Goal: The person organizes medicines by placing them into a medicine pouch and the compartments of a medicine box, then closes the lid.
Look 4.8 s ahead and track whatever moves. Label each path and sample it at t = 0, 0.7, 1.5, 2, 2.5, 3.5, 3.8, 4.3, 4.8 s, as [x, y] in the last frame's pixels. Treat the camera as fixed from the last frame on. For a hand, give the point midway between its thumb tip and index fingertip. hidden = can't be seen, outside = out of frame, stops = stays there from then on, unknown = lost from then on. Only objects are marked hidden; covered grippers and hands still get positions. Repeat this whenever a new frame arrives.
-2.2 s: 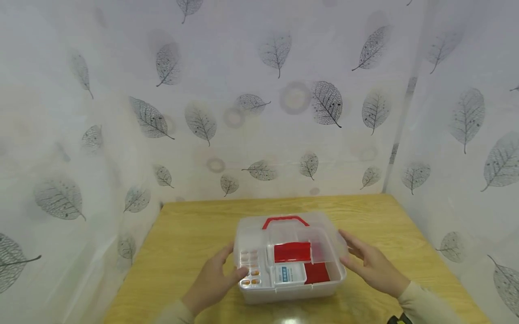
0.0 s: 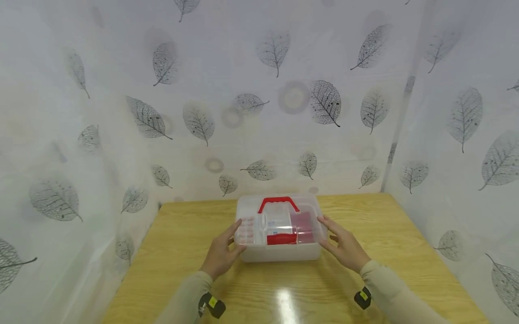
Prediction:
left hand: [243, 233] [244, 234] [276, 238] [278, 249] [279, 258] [273, 241] [271, 238] [270, 235] unknown
right hand: [319, 230] [319, 232] [301, 207] stops

